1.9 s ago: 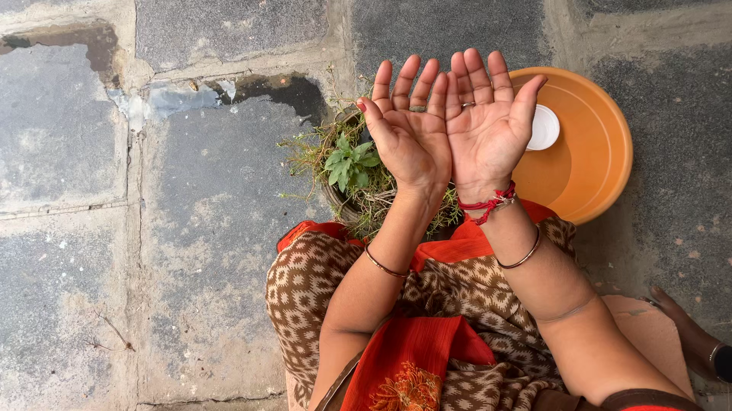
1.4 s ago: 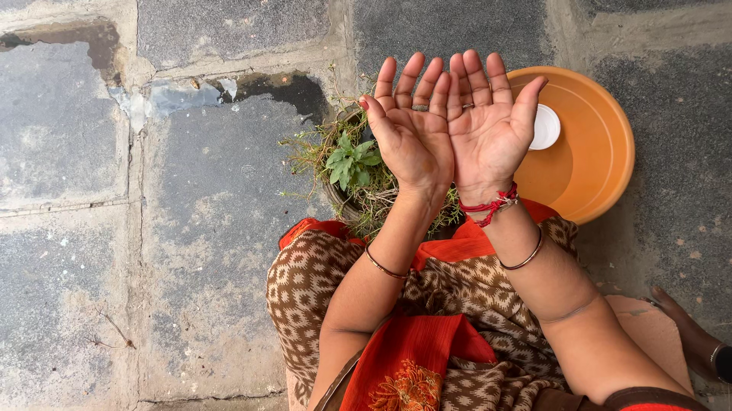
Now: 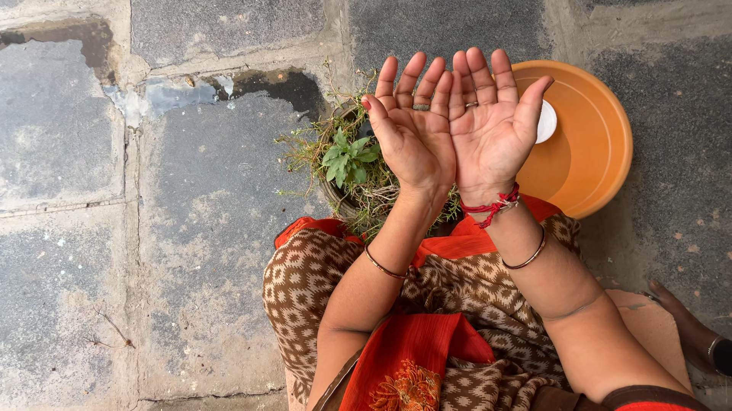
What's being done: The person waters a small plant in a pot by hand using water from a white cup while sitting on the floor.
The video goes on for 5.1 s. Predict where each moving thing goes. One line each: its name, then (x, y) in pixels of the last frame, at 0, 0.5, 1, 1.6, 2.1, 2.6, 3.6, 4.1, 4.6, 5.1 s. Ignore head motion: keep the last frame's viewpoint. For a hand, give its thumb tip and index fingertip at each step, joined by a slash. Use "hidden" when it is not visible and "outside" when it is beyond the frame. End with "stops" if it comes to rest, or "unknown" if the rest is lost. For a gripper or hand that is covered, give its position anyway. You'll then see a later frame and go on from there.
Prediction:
white plastic cup: (543, 121) (543, 121) (543, 121) (545, 109) (527, 112) (525, 102) (508, 45) (401, 114) (381, 132) (389, 120)
left hand: (364, 99)/(394, 59) (393, 101)/(419, 80) (423, 112)/(443, 102) (424, 112)/(447, 98) (402, 116)/(421, 95) (352, 105)/(365, 92) (371, 150)/(367, 131) (350, 144)/(365, 120) stops
right hand: (551, 82)/(497, 54) (609, 93)/(567, 77) (526, 136)/(520, 140) (511, 162)/(516, 145) (516, 160)/(517, 156) (539, 131)/(550, 135) (463, 139)/(483, 117) (462, 133)/(484, 112) (464, 133)/(486, 114) (467, 128)/(491, 112)

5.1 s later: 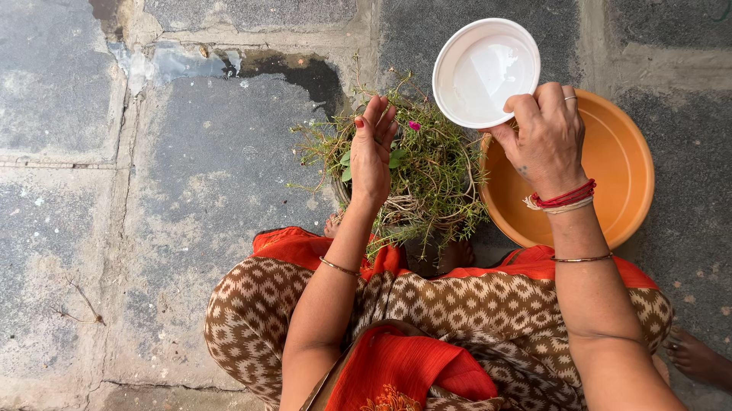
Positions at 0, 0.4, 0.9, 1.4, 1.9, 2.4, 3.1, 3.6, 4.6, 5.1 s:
left hand: (356, 121)/(375, 98) (360, 121)/(376, 99) (373, 119)/(370, 94) (371, 119)/(369, 93) (372, 120)/(371, 95) (376, 119)/(371, 97) (351, 127)/(361, 122) (369, 133)/(369, 124) stops
right hand: (484, 126)/(513, 112) (485, 125)/(512, 110) (488, 125)/(511, 111) (486, 124)/(511, 110) (489, 122)/(513, 109) (489, 118)/(517, 110) (492, 116)/(514, 109) (488, 117)/(515, 108) (494, 120)/(514, 110) (498, 118)/(515, 109)

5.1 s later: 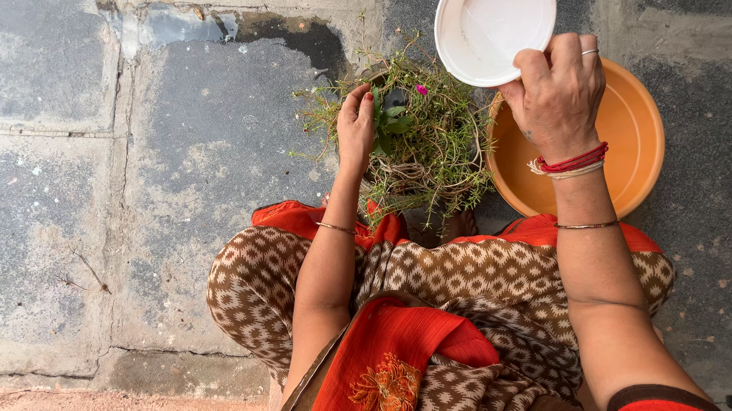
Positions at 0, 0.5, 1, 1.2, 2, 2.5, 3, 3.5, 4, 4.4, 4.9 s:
left hand: (369, 95)/(369, 86) (342, 100)/(349, 100) (342, 97)/(363, 96) (343, 96)/(363, 91) (352, 92)/(370, 86) (357, 90)/(371, 84) (357, 91)/(372, 84) (354, 90)/(366, 82) (354, 92)/(366, 85) stops

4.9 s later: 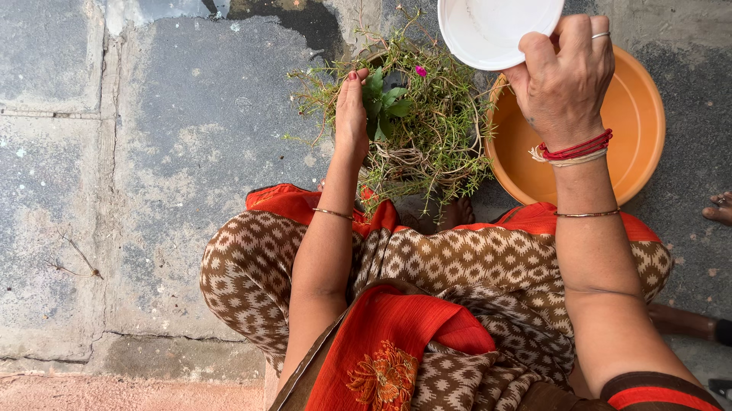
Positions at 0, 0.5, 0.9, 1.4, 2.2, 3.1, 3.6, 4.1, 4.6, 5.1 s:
white plastic cup: (500, 23) (500, 23) (501, 22) (499, 20) outside outside stops
left hand: (351, 76)/(367, 69) (350, 76)/(366, 68) (350, 75)/(365, 68) (348, 75)/(364, 69) (345, 67)/(360, 57) stops
right hand: (509, 64)/(532, 52) (509, 66)/(532, 55) (508, 65)/(533, 54) (514, 64)/(533, 55) (511, 53)/(532, 37) (507, 56)/(527, 35) (509, 57)/(527, 34) (512, 51)/(527, 29) stops

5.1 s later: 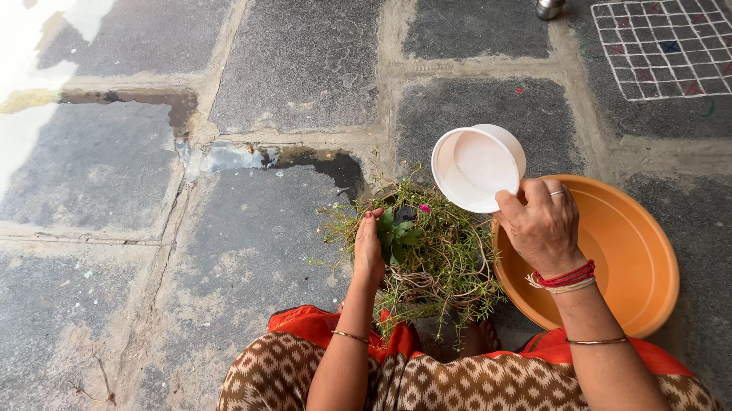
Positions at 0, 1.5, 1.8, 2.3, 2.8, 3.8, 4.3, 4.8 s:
right hand: (497, 206)/(500, 191) (497, 200)/(497, 192) (493, 200)/(496, 191) (499, 199)/(500, 193) (497, 196)/(500, 192) stops

